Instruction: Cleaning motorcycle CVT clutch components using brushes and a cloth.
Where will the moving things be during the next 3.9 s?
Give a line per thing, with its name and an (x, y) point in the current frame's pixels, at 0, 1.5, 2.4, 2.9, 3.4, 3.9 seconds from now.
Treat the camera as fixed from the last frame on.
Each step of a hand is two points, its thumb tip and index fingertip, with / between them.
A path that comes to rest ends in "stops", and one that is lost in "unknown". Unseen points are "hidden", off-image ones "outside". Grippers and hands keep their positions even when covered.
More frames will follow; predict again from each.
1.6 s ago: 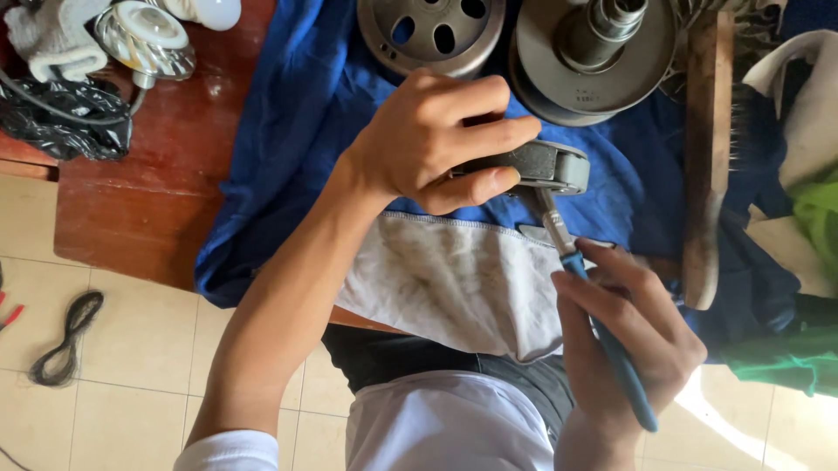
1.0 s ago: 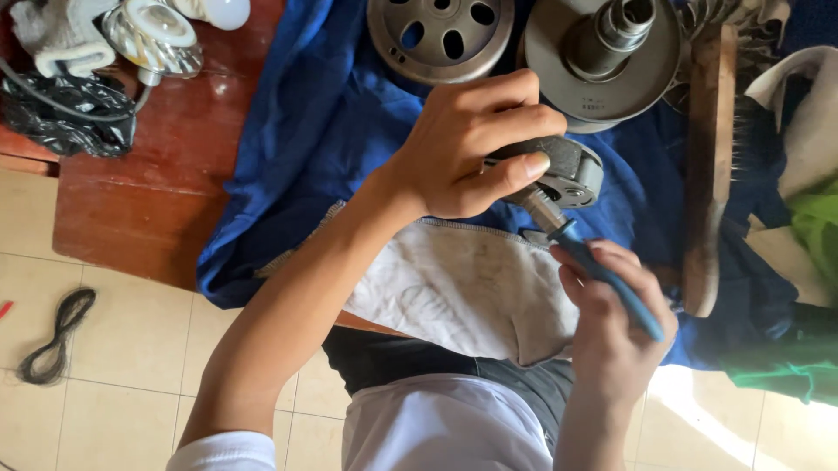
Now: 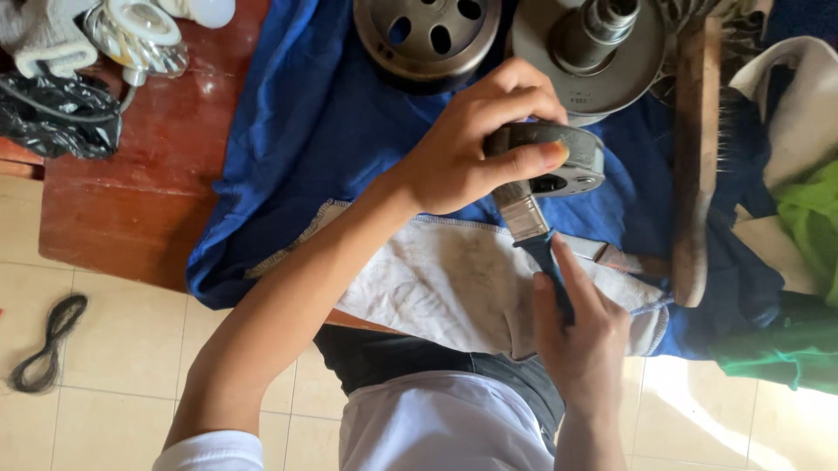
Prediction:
metal clutch shoe assembly: (550, 160) (571, 139) (567, 147) (564, 145) (571, 142) (575, 144)
blue-handled paintbrush: (537, 245) (569, 239) (594, 244) (566, 243) (623, 237) (622, 249)
left hand: (557, 166)/(554, 132) (572, 153)/(608, 101) (567, 153)/(608, 105) (557, 137)/(589, 108) (568, 159)/(592, 114) (574, 162)/(593, 114)
right hand: (546, 285)/(561, 240) (602, 281)/(613, 243) (590, 284)/(604, 248) (589, 276)/(610, 237) (622, 294)/(634, 254) (635, 302)/(652, 270)

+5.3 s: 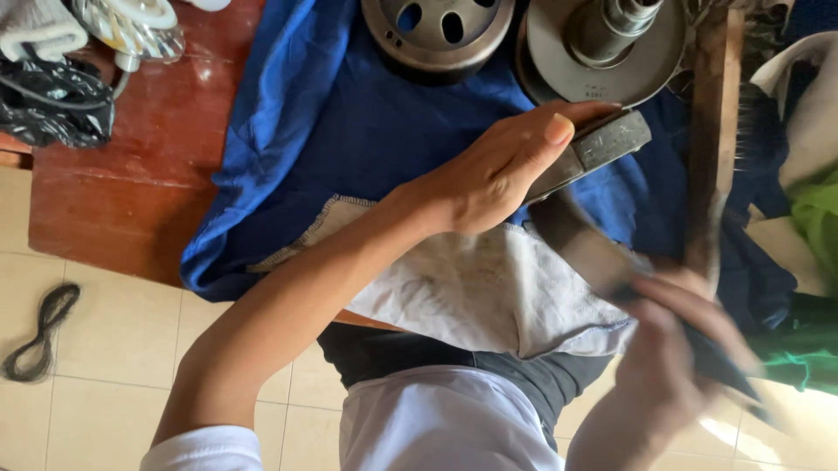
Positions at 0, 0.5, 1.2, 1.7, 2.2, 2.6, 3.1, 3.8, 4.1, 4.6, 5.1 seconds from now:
metal clutch shoe assembly: (585, 153) (590, 154) (583, 154) (578, 153) (584, 154) (560, 163) (548, 163) (534, 138) (513, 114) (517, 109) (549, 126)
blue-handled paintbrush: (642, 294) (740, 247) (730, 249) (698, 242) (568, 315) (765, 308) (625, 302) (599, 288) (565, 275) (562, 276) (665, 290)
left hand: (572, 123)/(611, 106) (569, 122)/(615, 100) (566, 114)/(617, 104) (562, 111)/(615, 106) (561, 136)/(615, 108) (559, 148)/(589, 130) (554, 82)/(553, 117) (501, 23)/(522, 80) outside/(504, 50) (468, 1)/(501, 42) (499, 24)/(529, 63)
right hand: (631, 290)/(640, 280) (752, 273)/(751, 250) (729, 270)/(738, 261) (699, 274)/(703, 270) (589, 331)/(597, 324) (772, 361)/(798, 328) (626, 321)/(640, 304) (603, 307)/(613, 291) (579, 291)/(589, 274) (579, 287)/(590, 273) (652, 325)/(677, 296)

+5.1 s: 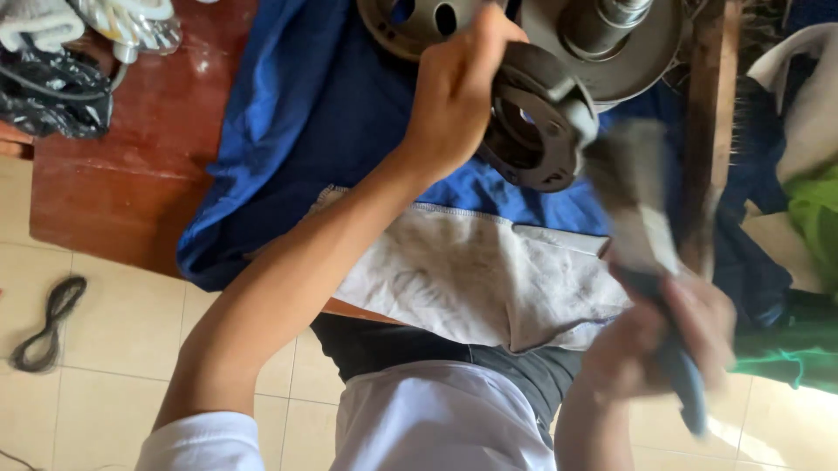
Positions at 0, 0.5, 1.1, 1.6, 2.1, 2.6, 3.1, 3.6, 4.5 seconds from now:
metal clutch shoe assembly: (537, 118) (534, 112) (542, 115) (541, 110) (526, 108) (499, 94) (521, 105) stops
blue-handled paintbrush: (648, 272) (608, 239) (535, 245) (541, 277) (688, 178) (660, 173) stops
small knife: (589, 242) (589, 242) (589, 242) (589, 242) (589, 242) (589, 242) (549, 245) (513, 226) (511, 218)
left hand: (484, 18)/(516, 56) (526, 48)/(511, 63) (532, 65)/(518, 69) (530, 54)/(518, 69) (517, 47)/(503, 55) (484, 35)/(466, 40) (520, 62)/(490, 58) (521, 65)/(491, 63) (523, 73)/(490, 67)
right hand: (640, 309)/(664, 281) (598, 257)/(605, 248) (540, 268)/(544, 260) (547, 277)/(548, 267) (658, 214)/(753, 201) (651, 237)/(656, 212) (571, 267)/(563, 238) (532, 254)/(526, 230) (529, 251)/(521, 222)

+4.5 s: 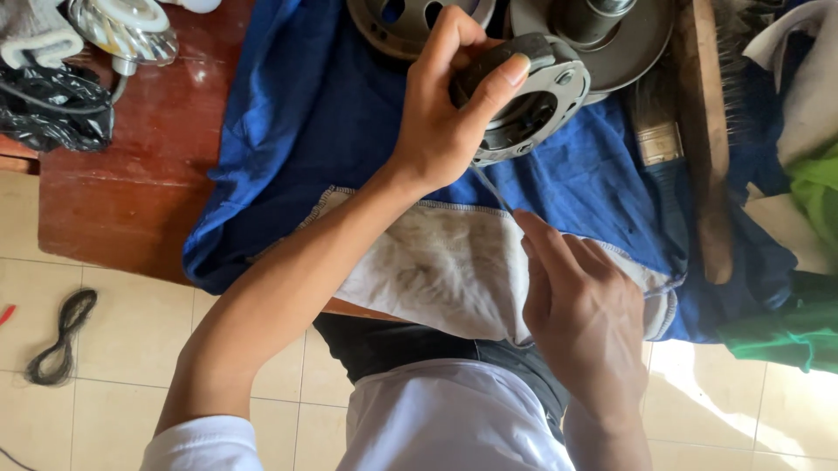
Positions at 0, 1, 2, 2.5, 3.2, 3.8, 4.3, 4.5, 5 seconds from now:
small knife: (508, 211) (511, 213) (529, 215) (524, 212) (528, 211) (528, 209) (524, 215) (521, 212) (528, 199)
left hand: (521, 67)/(487, 61) (520, 63)/(489, 54) (545, 94)/(510, 77) (527, 69)/(489, 68) (535, 72)/(507, 53) (529, 63)/(511, 58) (529, 73)/(516, 61) (528, 68)/(514, 60) (535, 77)/(525, 61)
right hand: (531, 245)/(522, 217) (530, 253)/(524, 218) (552, 247)/(543, 222) (541, 268)/(536, 221) (544, 258)/(542, 218) (538, 266)/(531, 221) (537, 267)/(530, 224) (540, 268)/(534, 227) (554, 252)/(537, 213)

